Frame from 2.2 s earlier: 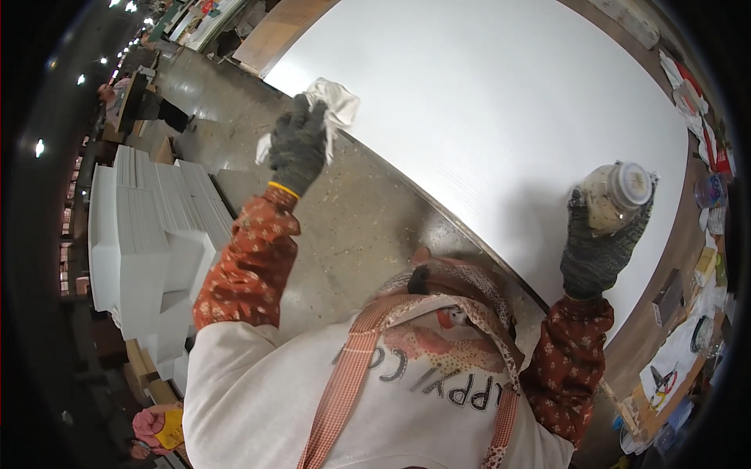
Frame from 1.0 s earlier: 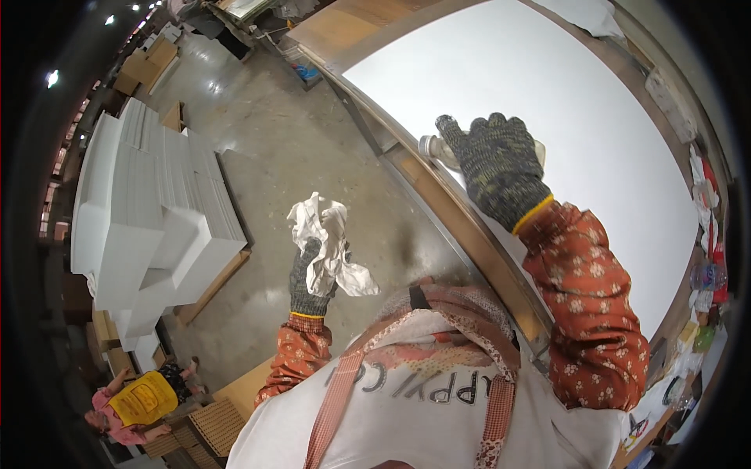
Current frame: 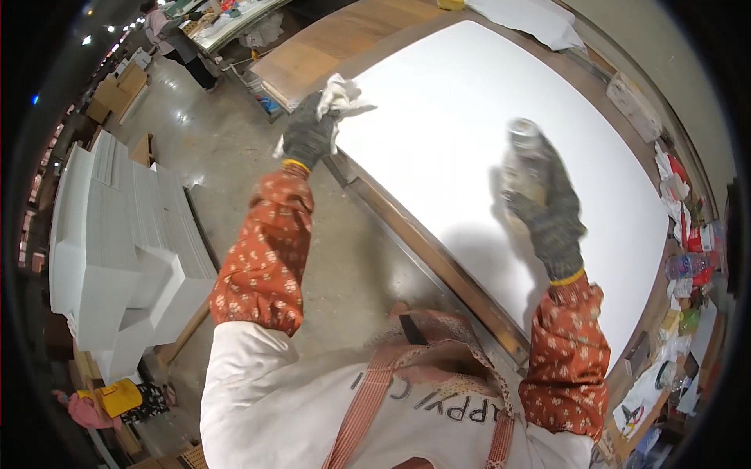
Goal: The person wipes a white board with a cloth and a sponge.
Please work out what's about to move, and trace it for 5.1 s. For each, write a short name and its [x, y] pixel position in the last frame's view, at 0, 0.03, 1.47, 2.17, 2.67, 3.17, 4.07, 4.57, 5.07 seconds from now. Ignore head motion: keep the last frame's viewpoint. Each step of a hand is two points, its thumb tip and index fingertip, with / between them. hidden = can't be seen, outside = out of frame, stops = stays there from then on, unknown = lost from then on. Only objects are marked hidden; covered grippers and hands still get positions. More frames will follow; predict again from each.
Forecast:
white wiping cloth: [337, 97] [338, 100] [476, 233] [530, 307] [419, 175] [394, 134] [461, 72] [409, 75] [521, 154]
clear jar with white lid: [524, 166] [541, 179] [634, 311] [635, 315] [634, 334] [637, 322] [608, 333] [624, 320] [616, 309]
left hand: [323, 107]/[312, 93] [331, 113]/[319, 98] [458, 252]/[464, 221] [507, 317]/[530, 297] [416, 198]/[406, 166] [380, 156]/[380, 124] [461, 88]/[469, 71] [410, 98]/[408, 78] [548, 222]/[569, 202]
right hand: [502, 189]/[525, 136] [524, 198]/[553, 148] [616, 340]/[636, 316] [614, 331]/[641, 328] [625, 345]/[644, 332] [644, 339]/[643, 321] [615, 353]/[616, 329] [620, 325]/[641, 324] [608, 314]/[634, 320]

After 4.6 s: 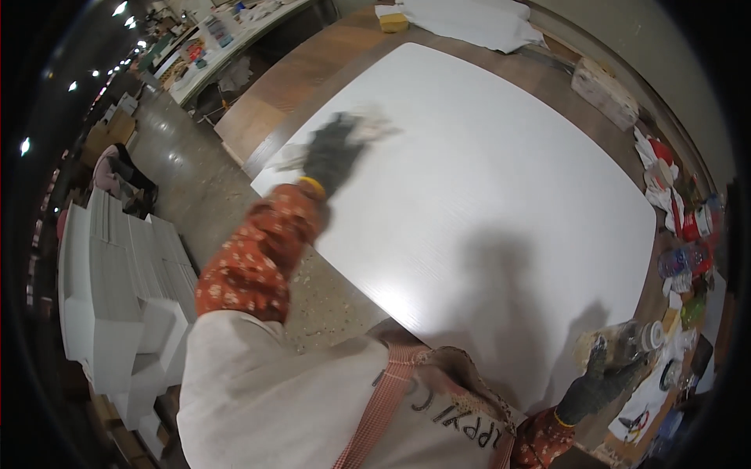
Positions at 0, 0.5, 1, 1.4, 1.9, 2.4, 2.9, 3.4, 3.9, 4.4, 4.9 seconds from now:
white wiping cloth: [365, 127] [493, 194] [351, 84] [527, 133] [495, 83] [443, 56] [615, 223] [406, 58] [365, 46] [360, 46] [396, 46]
clear jar with white lid: [620, 345] [611, 334] [607, 385] [609, 339] [609, 373] [603, 360] [600, 394] [622, 266] [552, 113] [430, 52] [564, 116]
left hand: [369, 152]/[365, 130] [529, 261]/[550, 237] [355, 97]/[350, 81] [530, 164]/[539, 144] [494, 107]/[492, 88] [442, 71]/[431, 54] [603, 235]/[620, 222] [399, 69]/[390, 54] [374, 64]/[361, 55] [370, 76]/[363, 58] [394, 50]/[384, 44]
right hand: [614, 352]/[639, 345] [603, 341]/[632, 340] [598, 384]/[627, 386] [594, 338]/[630, 343] [594, 373]/[627, 379] [606, 366]/[607, 362] [595, 403]/[612, 401] [603, 276]/[638, 250] [562, 122]/[559, 99] [441, 64]/[437, 49] [551, 137]/[578, 107]

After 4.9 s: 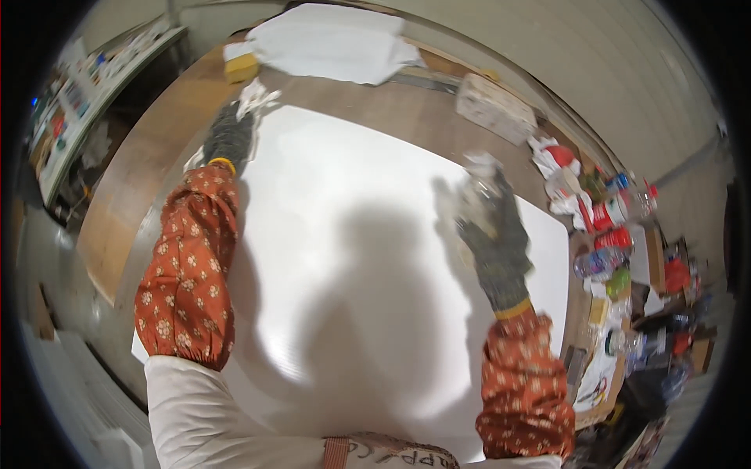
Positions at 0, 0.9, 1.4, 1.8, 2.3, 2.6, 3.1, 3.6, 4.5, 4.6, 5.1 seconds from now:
white wiping cloth: [252, 102] [341, 123] [571, 299] [517, 318] [556, 267] [530, 389] [388, 193] [487, 269] [471, 462] outside [444, 455]
clear jar with white lid: [476, 193] [582, 407] [582, 428] [590, 405] [578, 424] [574, 428] [595, 407] [615, 323] [581, 461] [578, 463] [591, 431]
left hand: [251, 110]/[239, 101] [349, 137]/[333, 117] [557, 307]/[569, 299] [496, 330]/[513, 316] [539, 285]/[552, 268] [526, 435]/[542, 428] [384, 217]/[372, 186] [471, 294]/[485, 266] outside outside/[473, 468] outside/[427, 454]
right hand: [460, 224]/[494, 177] [567, 410]/[592, 404] [570, 426]/[588, 426] [573, 409]/[596, 407] [563, 422]/[590, 424] [558, 430]/[582, 431] [580, 409]/[605, 404] [592, 315]/[616, 302] [568, 455]/[593, 455] [564, 457]/[590, 457] [572, 426]/[602, 409]

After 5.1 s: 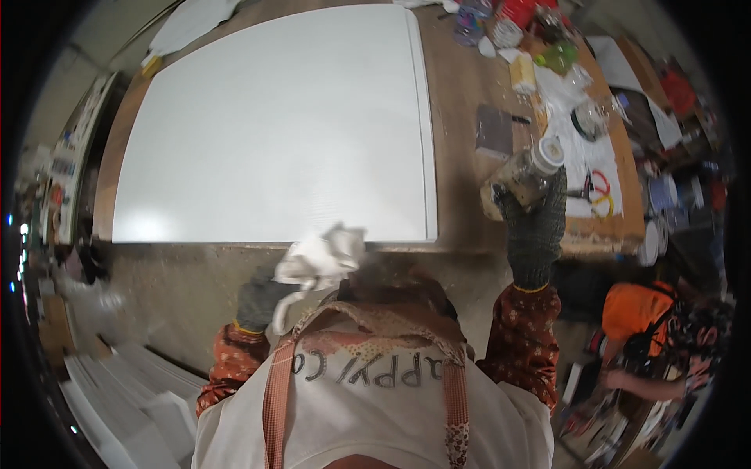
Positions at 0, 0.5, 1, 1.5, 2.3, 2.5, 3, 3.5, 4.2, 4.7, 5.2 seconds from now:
white wiping cloth: [320, 258] [258, 174] [254, 177] [251, 181] [270, 163] [275, 157] [274, 163] [302, 174] [309, 186] [305, 190] [277, 193]
clear jar with white lid: [522, 178] [516, 39] [498, 49] [503, 52] stops
yellow sponge: [522, 74] [525, 74] [528, 75] [530, 76] [481, 236] [448, 248] [464, 259] [483, 217] outside outside [431, 41]
large white board: [276, 129] [276, 129] [276, 129] [276, 129] [276, 129] [276, 129] [276, 129] [276, 129] [260, 126] [253, 127] [294, 136]
left hand: [290, 289]/[294, 254] [256, 198]/[236, 182] [251, 204]/[233, 187] [253, 205]/[234, 185] [270, 188]/[252, 169] [271, 185]/[254, 165] [272, 188]/[257, 166] [319, 212]/[323, 182] [321, 234]/[329, 207] [323, 238]/[327, 204] [286, 226]/[294, 198]
right hand: [497, 188]/[545, 152] [497, 46]/[528, 20] [503, 58]/[513, 36] [528, 66]/[534, 61] [469, 245]/[507, 211] [443, 266]/[468, 232] [450, 263]/[473, 240] [472, 221]/[512, 187] outside outside [440, 47]/[435, 40]

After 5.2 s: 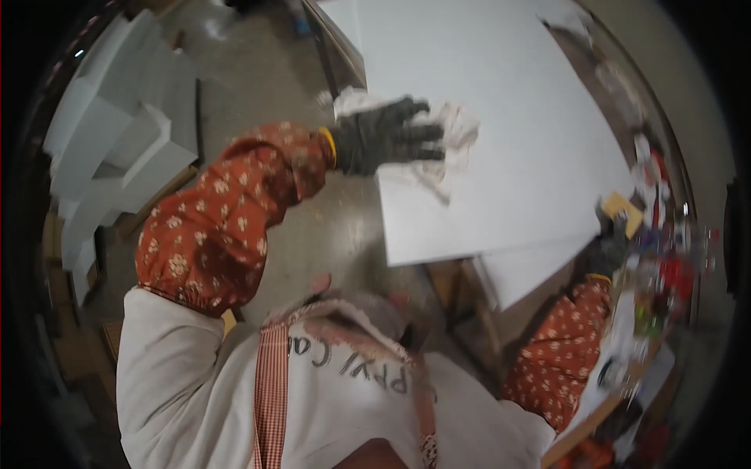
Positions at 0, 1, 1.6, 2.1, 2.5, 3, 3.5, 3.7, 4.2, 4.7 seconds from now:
white wiping cloth: [437, 138] [463, 172] [344, 121] stops
yellow sponge: [621, 213] [431, 299] [400, 282] [407, 250] [350, 214] [505, 245] [564, 263] [590, 277] [597, 273] [598, 249]
large white board: [487, 129] [474, 128] [480, 135] [452, 131] [443, 104] [446, 95] [451, 96] [450, 95] [471, 110] [461, 105]
left hand: [409, 161]/[443, 158] [467, 190]/[511, 166] [381, 184]/[378, 180] [341, 174]/[355, 177] [283, 129]/[294, 127] [273, 119]/[283, 118] [272, 111]/[281, 125] [270, 113]/[281, 121] [289, 146]/[298, 147] [344, 213]/[346, 191]
right hand: [618, 224]/[621, 216] [406, 303]/[446, 290] [389, 286]/[415, 264] [393, 260]/[432, 238] [351, 224]/[376, 200] [489, 243]/[517, 235] [551, 262]/[584, 265] [582, 273]/[602, 280] [593, 271]/[609, 275] [593, 253]/[615, 248]

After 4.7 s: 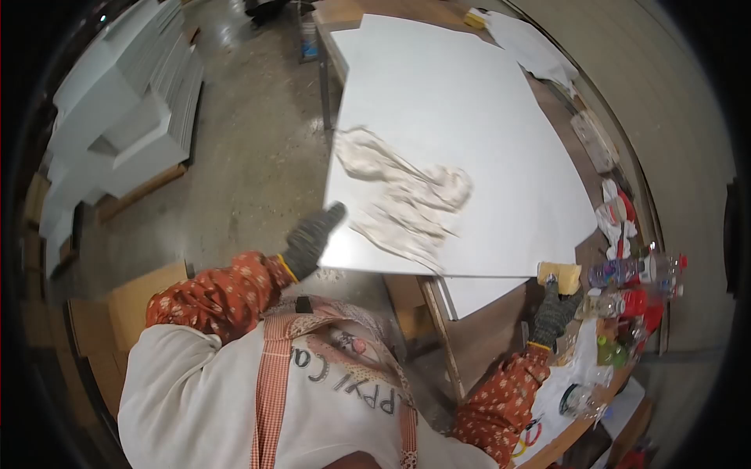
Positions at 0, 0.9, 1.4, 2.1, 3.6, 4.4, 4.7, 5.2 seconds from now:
white wiping cloth: [401, 197] [401, 197] [401, 197] [401, 197] [401, 197] [481, 131] [482, 129] [478, 124]
yellow sponge: [559, 277] [418, 154] [353, 37] [515, 346] [476, 383] [536, 365] stops
large white board: [446, 147] [479, 108] [479, 108] [479, 108] [468, 155] [496, 203] stops
left hand: [336, 230]/[339, 211] [289, 219]/[296, 211] [236, 212]/[242, 215] [337, 58]/[336, 55] [428, 243]/[471, 238] [474, 148]/[494, 148] [478, 149]/[493, 147] [470, 145]/[490, 143]
right hand: [554, 279]/[575, 275] [407, 159]/[423, 135] [342, 44]/[359, 29] [514, 347]/[523, 354] [461, 385]/[481, 395] [535, 417]/[542, 423] [528, 419]/[531, 423] [536, 423]/[540, 421]

